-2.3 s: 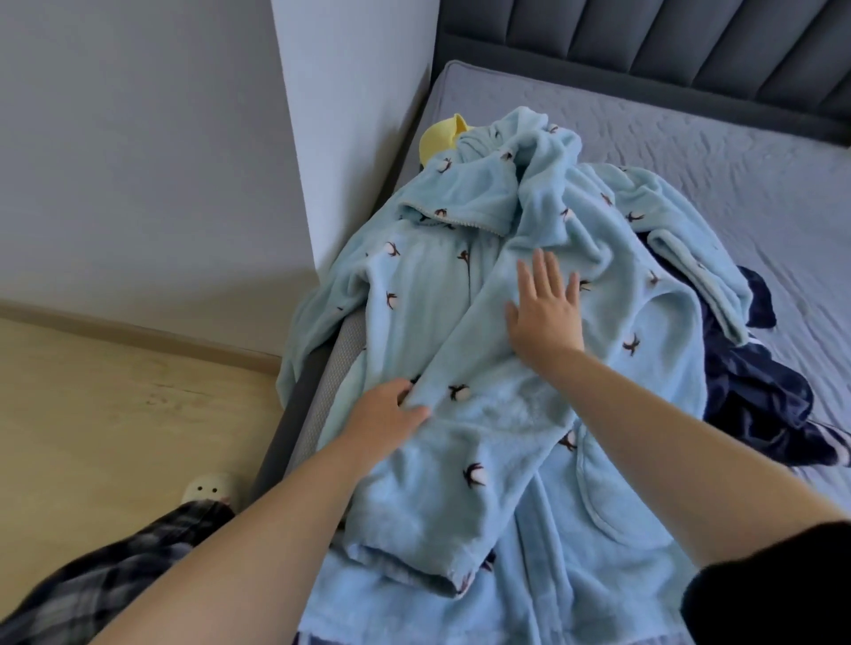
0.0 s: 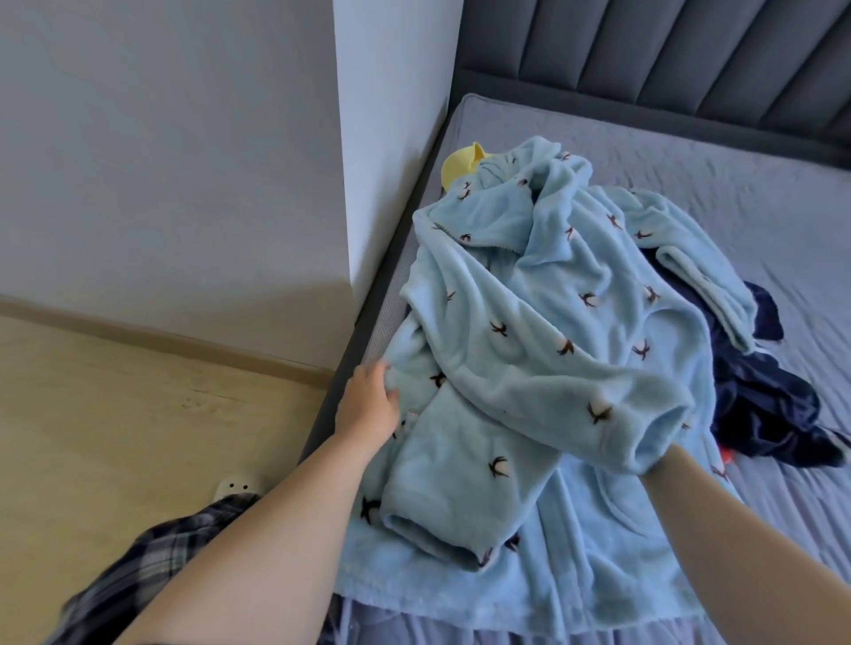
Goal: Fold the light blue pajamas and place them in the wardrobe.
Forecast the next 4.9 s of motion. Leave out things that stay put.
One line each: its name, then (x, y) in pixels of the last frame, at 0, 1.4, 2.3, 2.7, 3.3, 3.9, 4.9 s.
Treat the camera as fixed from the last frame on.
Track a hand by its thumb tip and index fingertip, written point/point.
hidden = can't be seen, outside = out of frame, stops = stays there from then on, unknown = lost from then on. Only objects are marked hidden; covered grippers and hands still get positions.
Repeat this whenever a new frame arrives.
light blue fleece pajama top: (525, 399) (551, 406) (544, 400) (541, 376) (537, 380) (531, 386) (523, 366)
left hand: (393, 384)/(390, 363) (571, 460)/(582, 462) (431, 338)/(442, 346) (359, 293)/(387, 296) (430, 346)/(434, 355) (472, 364)/(463, 328) (479, 365)/(472, 323)
right hand: (586, 411)/(582, 395) (658, 437)/(640, 433) (506, 336)/(516, 304) (504, 352)/(515, 323) (504, 352)/(516, 320) (525, 368)/(535, 342) (600, 192)/(605, 173)

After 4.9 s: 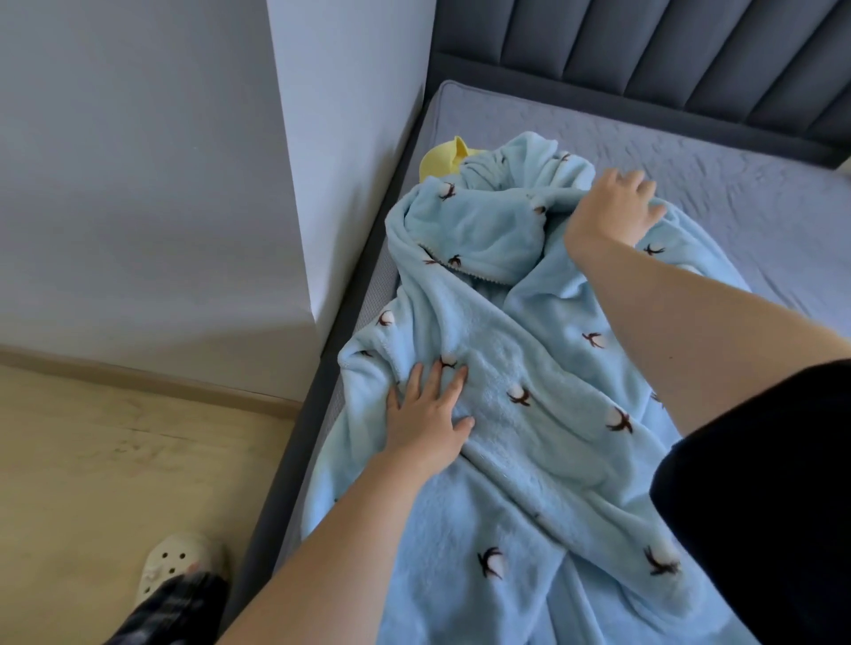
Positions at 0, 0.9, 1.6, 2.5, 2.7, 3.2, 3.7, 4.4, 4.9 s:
light blue fleece pajama top: (525, 419) (512, 424) (555, 484) (539, 478) (545, 483) (554, 477) (553, 482) (531, 466) (546, 463)
left hand: (470, 411)/(460, 359) (470, 413)/(461, 365) (427, 355)/(438, 360) (422, 387)/(433, 389) (410, 359)/(402, 353) (427, 334)/(411, 289) (465, 397)/(451, 387) (447, 370)/(419, 322) (409, 301)/(407, 285)
right hand: (610, 204)/(616, 181) (509, 225)/(506, 219) (548, 367)/(543, 369) (646, 371)/(634, 367) (667, 360)/(649, 370) (707, 285)/(762, 239) (572, 320)/(577, 294) (545, 339)/(535, 298) (592, 289)/(585, 291)

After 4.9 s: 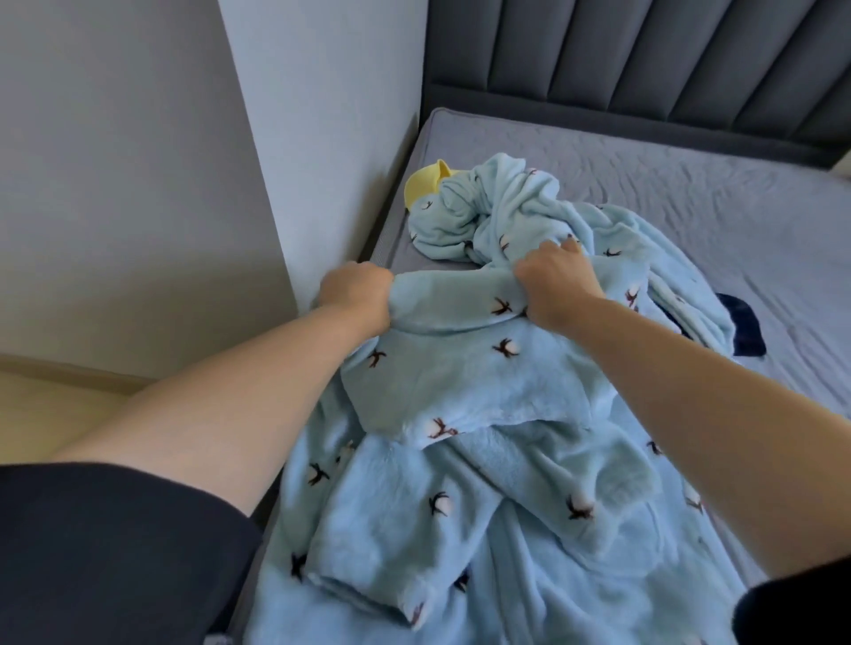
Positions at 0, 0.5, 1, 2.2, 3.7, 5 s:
light blue fleece pajama top: (485, 439) (494, 464) (499, 496) (506, 486) (381, 489) (380, 492)
left hand: (377, 304)/(377, 291) (350, 411)/(361, 388) (429, 499)/(389, 521) (339, 431)/(305, 435) (393, 455)/(377, 406) (426, 480)/(424, 423)
right hand: (539, 288)/(532, 289) (569, 354)/(568, 347) (562, 540)/(550, 510) (463, 442)/(467, 388) (565, 424)/(593, 410) (539, 467)/(554, 488)

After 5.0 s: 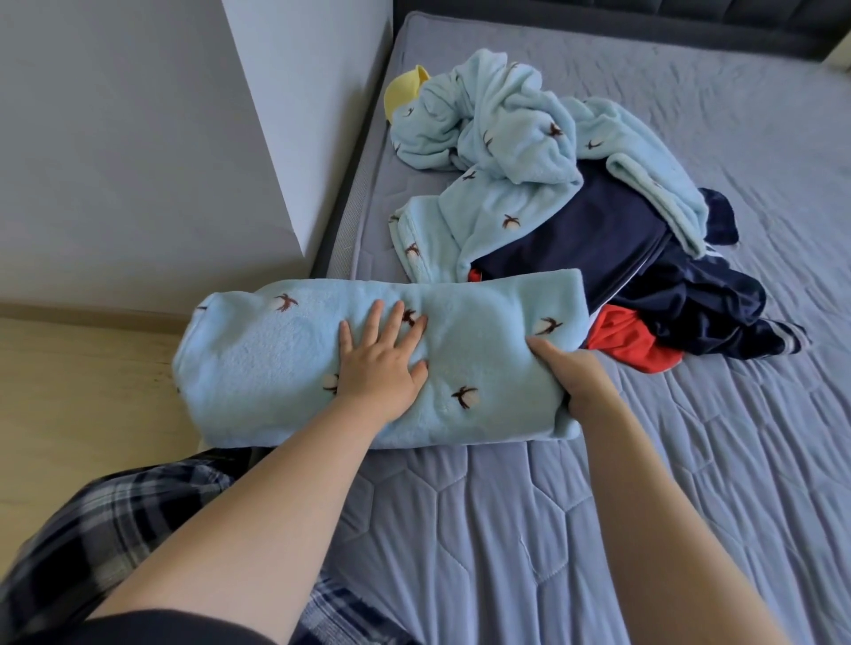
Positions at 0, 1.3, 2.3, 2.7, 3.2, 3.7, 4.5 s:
light blue fleece pajama top: (386, 362) (384, 330) (356, 350) (352, 349) (355, 351) (358, 355) (338, 358)
left hand: (426, 355)/(420, 310) (284, 230)/(341, 259) (268, 284)/(274, 295) (293, 308)/(272, 332) (255, 316)/(260, 324) (256, 330)/(254, 348) (283, 321)/(273, 359)
right hand: (524, 336)/(538, 355) (374, 264)/(347, 303) (329, 310)/(339, 257) (316, 307)/(332, 260) (319, 312)/(334, 263) (316, 312)/(325, 271) (307, 329)/(307, 281)

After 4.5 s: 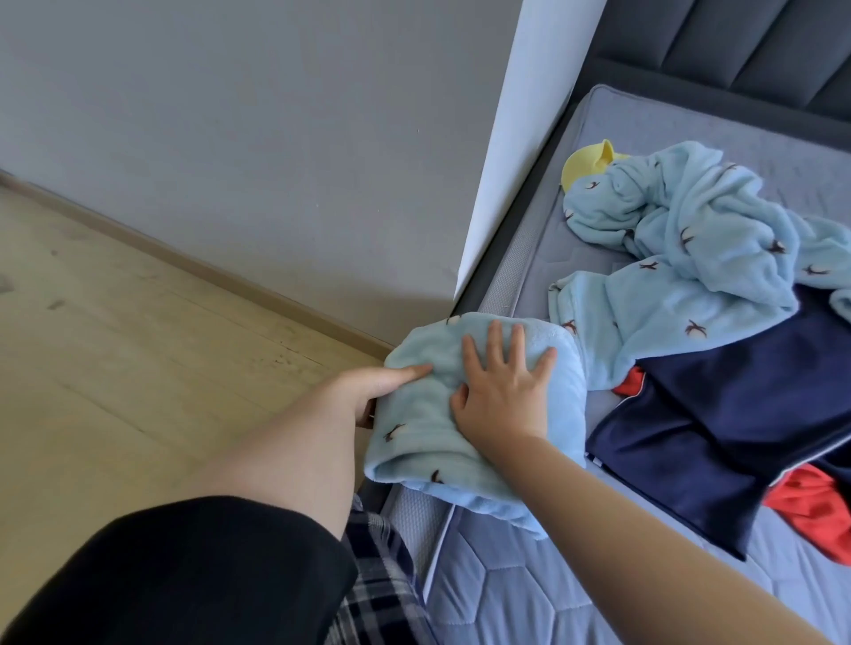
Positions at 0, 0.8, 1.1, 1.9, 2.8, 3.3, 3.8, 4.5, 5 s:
light blue fleece pajama top: (479, 419) (486, 422) (488, 418) (500, 360) outside outside hidden hidden hidden
left hand: (439, 365)/(411, 395) (452, 383)/(414, 424) (453, 393)/(429, 418) (475, 329)/(457, 310) outside outside unknown
right hand: (461, 382)/(471, 333) (478, 392)/(492, 348) (488, 388)/(500, 346) (538, 333)/(573, 232) outside outside unknown

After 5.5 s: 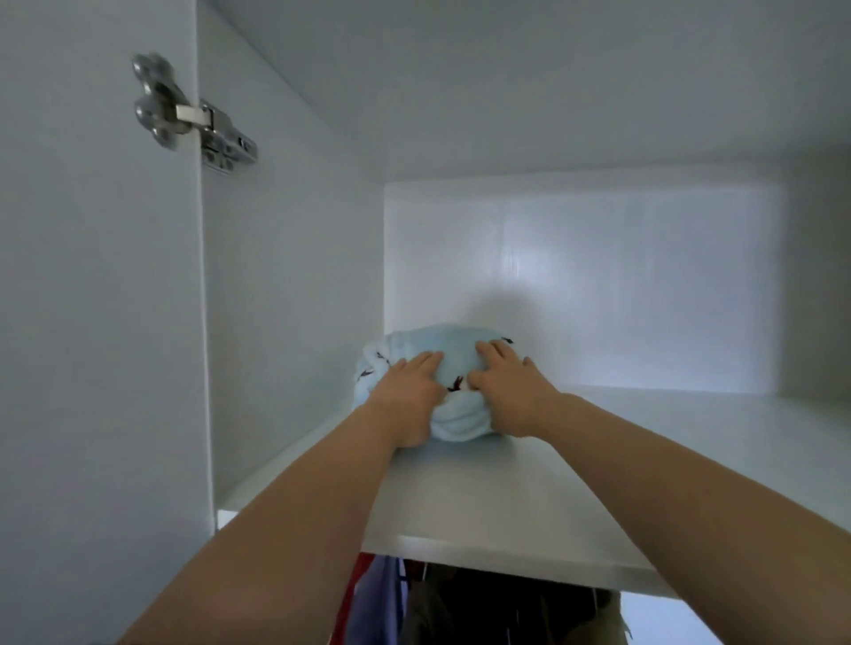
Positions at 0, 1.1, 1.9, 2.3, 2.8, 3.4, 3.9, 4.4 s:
light blue fleece pajama top: (445, 379) (428, 374) (417, 373) (419, 365) (419, 387) (425, 361) (412, 357) (412, 357)
left hand: (437, 413)/(443, 375) (426, 326)/(403, 340) (384, 340)/(395, 330) (385, 358)/(385, 358) (411, 339)/(412, 327) (414, 331)/(409, 315) (432, 330)/(425, 299) (507, 363)/(507, 302)
right hand: (480, 417)/(465, 384) (468, 372)/(464, 366) (419, 357)/(420, 345) (422, 341)/(422, 346) (428, 347)/(431, 336) (455, 332)/(463, 325) (480, 319)/(487, 301) (587, 344)/(594, 302)

